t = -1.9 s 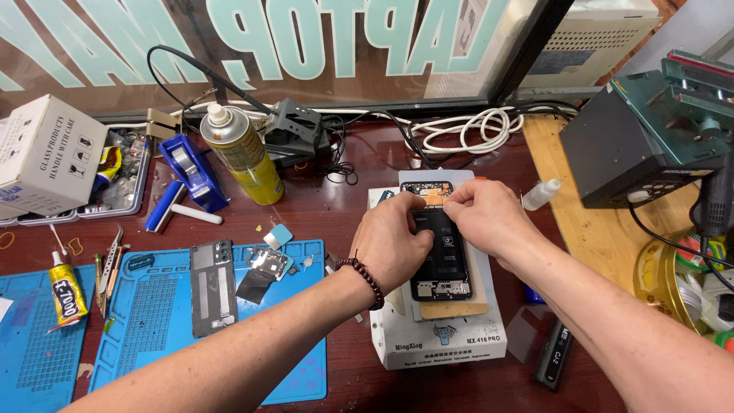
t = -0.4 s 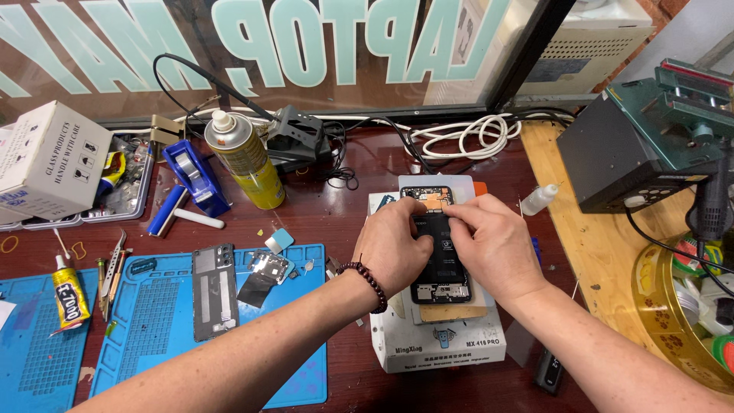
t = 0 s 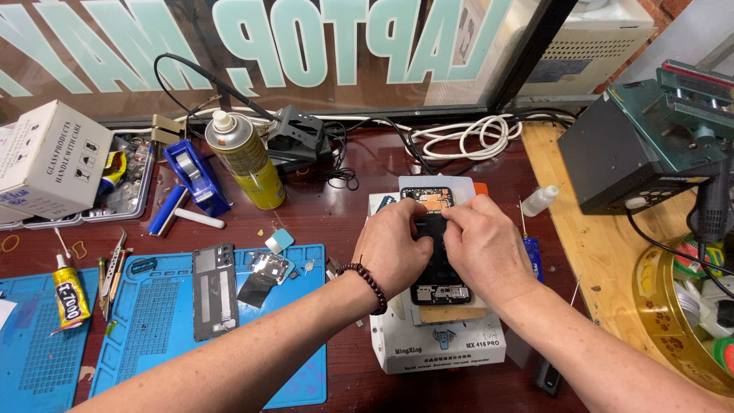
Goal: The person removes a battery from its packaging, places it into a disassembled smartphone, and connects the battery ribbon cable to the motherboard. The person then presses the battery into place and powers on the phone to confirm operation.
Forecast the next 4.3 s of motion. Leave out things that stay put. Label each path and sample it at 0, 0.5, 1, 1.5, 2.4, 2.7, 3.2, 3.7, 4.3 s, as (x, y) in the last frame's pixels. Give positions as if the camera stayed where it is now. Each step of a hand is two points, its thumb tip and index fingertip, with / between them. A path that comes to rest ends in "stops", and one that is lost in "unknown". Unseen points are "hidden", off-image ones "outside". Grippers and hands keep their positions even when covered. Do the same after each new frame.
left hand: (424, 240)/(421, 215) (417, 241)/(406, 225) (413, 248)/(397, 204) (413, 246)/(396, 204) (417, 249)/(394, 217) (416, 236)/(402, 225) (424, 229)/(395, 228) (425, 227)/(404, 238) (423, 230)/(401, 233)
right hand: (451, 225)/(446, 216) (455, 223)/(454, 204) (451, 223)/(447, 212) (444, 224)/(446, 216) (448, 220)/(454, 204) (448, 234)/(453, 217) (459, 235)/(459, 237) stops

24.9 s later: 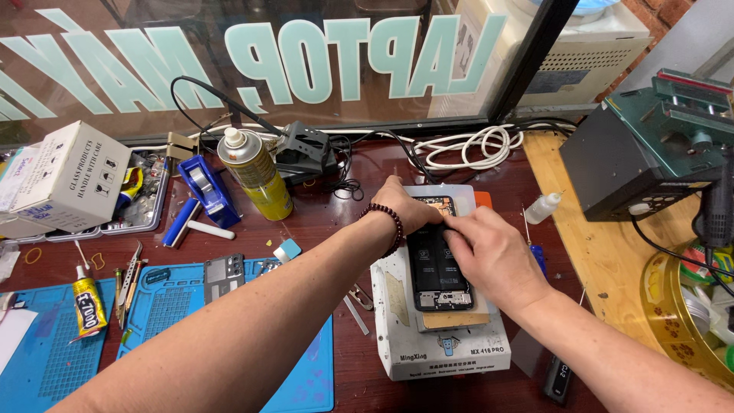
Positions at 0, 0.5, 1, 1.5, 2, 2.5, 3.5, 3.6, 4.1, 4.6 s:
right hand: (450, 236)/(447, 218) (448, 240)/(445, 225) (445, 240)/(453, 219) (452, 233)/(452, 222) (451, 231)/(447, 215) (453, 233)/(453, 221) (453, 232)/(450, 217) (454, 235)/(447, 219) (451, 238)/(449, 223) (443, 238)/(452, 237)

